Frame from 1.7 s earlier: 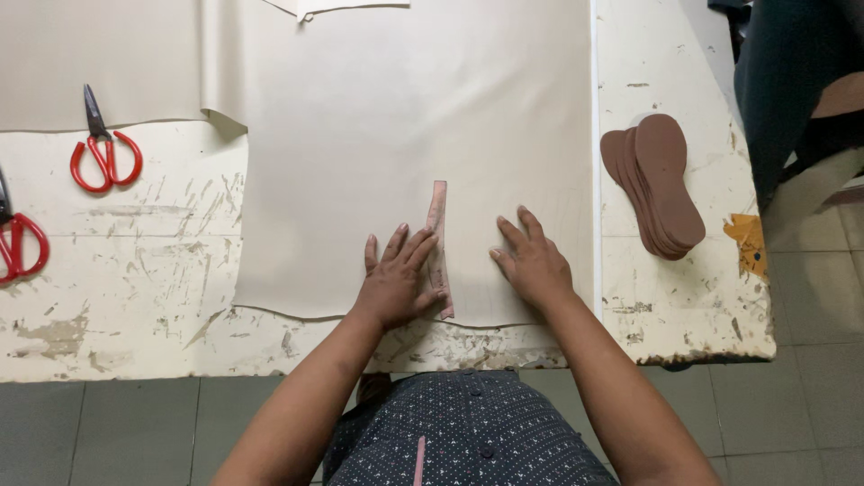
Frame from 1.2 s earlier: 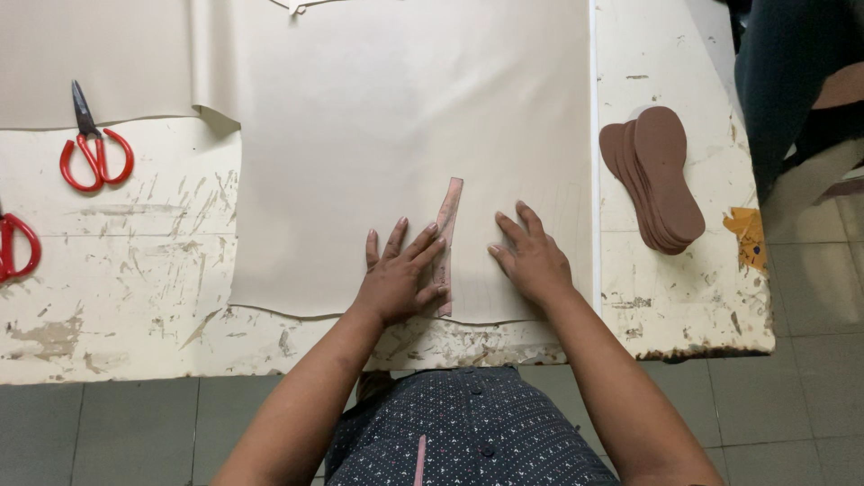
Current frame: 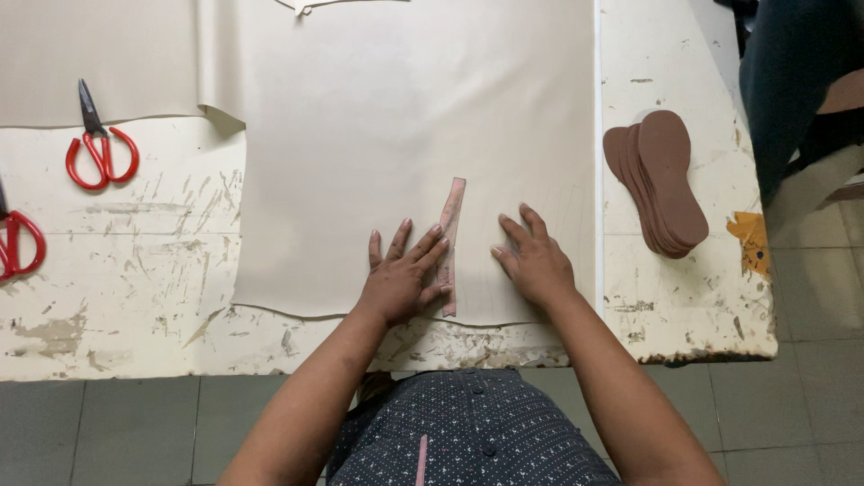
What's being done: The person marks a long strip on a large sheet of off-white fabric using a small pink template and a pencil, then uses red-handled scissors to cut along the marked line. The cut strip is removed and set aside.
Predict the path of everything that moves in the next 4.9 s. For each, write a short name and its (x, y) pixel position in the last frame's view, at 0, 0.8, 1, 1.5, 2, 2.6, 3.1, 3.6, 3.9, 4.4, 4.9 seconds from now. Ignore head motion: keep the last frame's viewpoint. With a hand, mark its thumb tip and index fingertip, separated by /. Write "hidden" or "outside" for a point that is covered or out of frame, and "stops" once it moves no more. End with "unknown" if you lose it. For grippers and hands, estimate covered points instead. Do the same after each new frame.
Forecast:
small pencil: hidden hidden hidden hidden hidden hidden (477, 176) (468, 290) (472, 320) (455, 320) hidden
left hand: (448, 290)/(444, 241) (448, 291)/(445, 240) (447, 291)/(444, 242) (457, 292)/(447, 256) (461, 287)/(452, 247) (460, 285)/(457, 269) (450, 285)/(455, 271) (449, 290)/(453, 261) (447, 289)/(447, 265) (448, 287)/(451, 253) (442, 260)/(456, 251)
right hand: (495, 250)/(504, 217) (495, 250)/(504, 217) (497, 250)/(510, 211) (445, 230)/(448, 231) (439, 229)/(443, 230) (457, 167)/(460, 166) (470, 168)/(474, 169) (470, 296)/(473, 293) (474, 322)/(475, 317) (460, 325)/(457, 320) (449, 267)/(452, 262)

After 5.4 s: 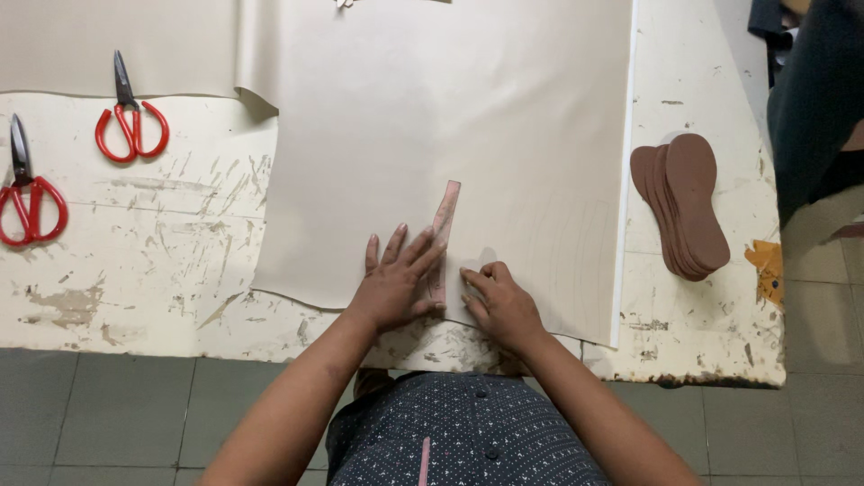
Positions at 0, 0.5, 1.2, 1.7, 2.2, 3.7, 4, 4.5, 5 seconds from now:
small pencil: hidden hidden hidden hidden (461, 217) hidden (483, 195) (462, 304) (449, 316)
left hand: (442, 309)/(445, 242) (438, 292)/(441, 244) (439, 288)/(441, 244) (439, 288)/(442, 244) (451, 281)/(444, 243) (447, 283)/(450, 270) (445, 284)/(450, 260) (448, 292)/(445, 257) (440, 290)/(441, 250)
right hand: (465, 298)/(464, 273) (459, 306)/(453, 272) (456, 306)/(452, 271) (457, 305)/(452, 272) (465, 221)/(463, 219) (476, 175)/(480, 176) (480, 193)/(485, 193) (465, 309)/(469, 309) (452, 323)/(454, 319)

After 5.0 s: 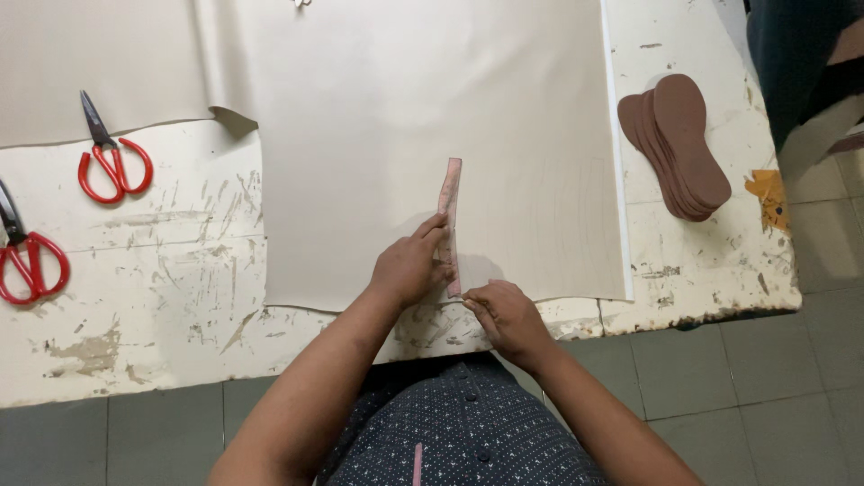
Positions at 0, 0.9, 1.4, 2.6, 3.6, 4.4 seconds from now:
pink strip template: (448, 225) (453, 227) (436, 232) (431, 233) (433, 231) (438, 232)
small pencil: (463, 298) (458, 279) (456, 270) (456, 277) (454, 277) hidden
left hand: (449, 274)/(444, 235) (432, 244)/(449, 234) (442, 291)/(442, 239) (431, 287)/(423, 228) (433, 289)/(427, 230) (447, 282)/(429, 241)
right hand: (468, 305)/(469, 301) (450, 251)/(450, 243) (453, 281)/(450, 259) (458, 292)/(444, 264) (441, 303)/(446, 266) (422, 223)/(428, 224)

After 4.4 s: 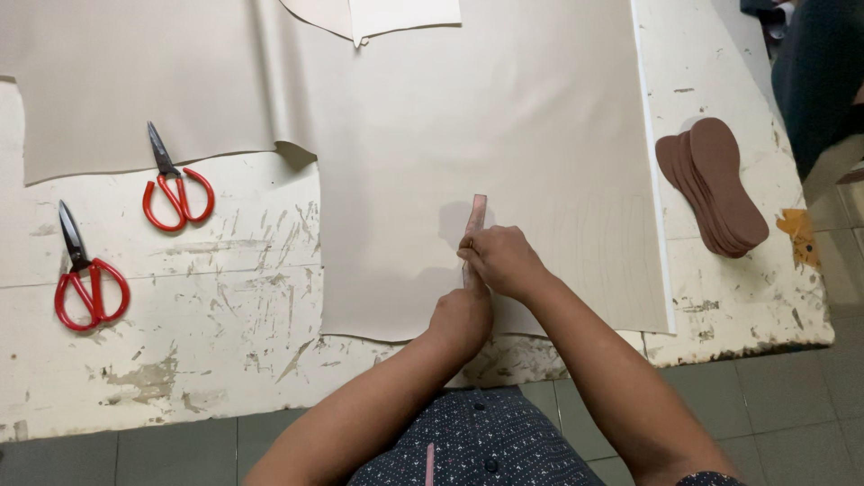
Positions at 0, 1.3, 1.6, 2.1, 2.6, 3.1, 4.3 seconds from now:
pink strip template: (471, 259) (472, 258) (474, 260) (473, 258) (473, 259) (472, 257) (447, 258)
small pencil: hidden hidden (490, 306) (494, 336) (482, 335) hidden hidden
left hand: (480, 309)/(462, 268) (468, 300)/(469, 283) (471, 307)/(470, 273) (473, 307)/(473, 266) (471, 306)/(474, 259) (462, 272)/(476, 254) (443, 304)/(443, 252)
right hand: (462, 252)/(467, 253) (489, 213)/(491, 215) (492, 308)/(495, 306) (498, 339)/(499, 336) (486, 341)/(486, 334) (474, 276)/(476, 273) (472, 312)/(463, 287)

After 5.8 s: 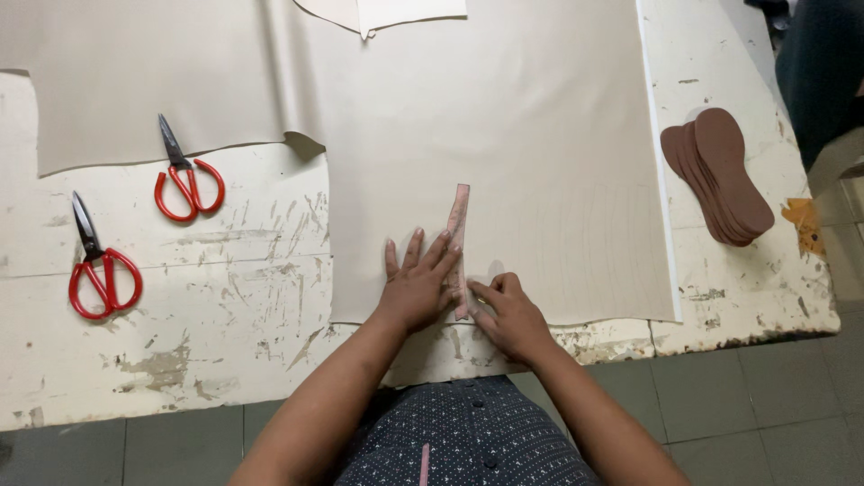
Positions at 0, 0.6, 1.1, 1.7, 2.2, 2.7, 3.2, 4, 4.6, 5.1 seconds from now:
pink strip template: (456, 250) (457, 251) (459, 245) (458, 246) (460, 249) (459, 249) (459, 249) (463, 249) (431, 251) (433, 251)
left hand: (454, 295)/(454, 250) (476, 298)/(470, 274) (475, 284)/(470, 271) (463, 292)/(464, 272) (459, 286)/(458, 261) (460, 296)/(455, 261) (461, 292)/(457, 247) (459, 280)/(463, 248) (442, 308)/(427, 251) (439, 302)/(427, 250)
right hand: (474, 305)/(472, 280) (447, 246)/(451, 248) (451, 201)/(454, 201) (463, 177)/(464, 177) (473, 193)/(477, 194) (483, 321)/(482, 316) (476, 329)/(474, 322) (475, 265)/(479, 266) (451, 315)/(448, 288) (453, 311)/(444, 286)

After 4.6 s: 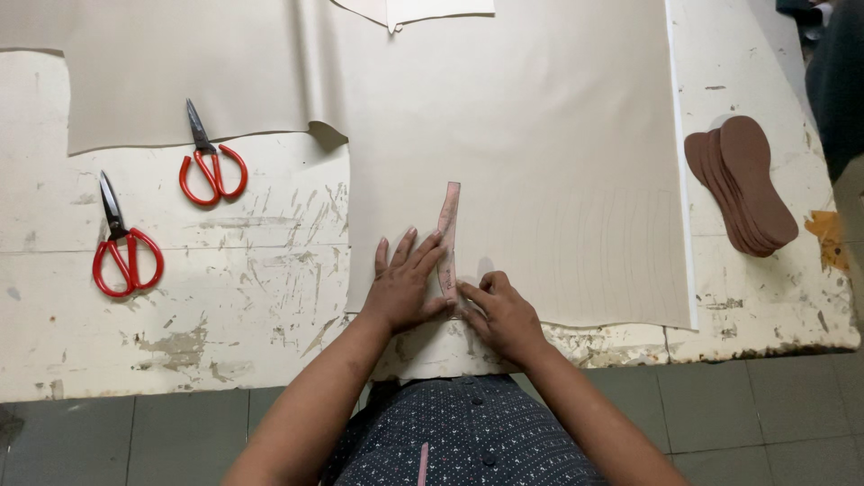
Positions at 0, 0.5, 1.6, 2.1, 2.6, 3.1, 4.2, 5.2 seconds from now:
small pencil: hidden hidden hidden (473, 227) hidden hidden (467, 243) (455, 317)
left hand: (454, 304)/(441, 248) (451, 298)/(441, 246) (453, 297)/(445, 246) (460, 287)/(445, 245) (473, 290)/(464, 259) (464, 292)/(459, 273) (448, 285)/(452, 253) (455, 296)/(454, 250)
right hand: (462, 312)/(461, 285) (464, 308)/(456, 283) (466, 314)/(461, 282) (472, 231)/(470, 225) (440, 242)/(443, 244) (455, 182)/(458, 182) (468, 245)/(471, 245) (464, 325)/(459, 317)

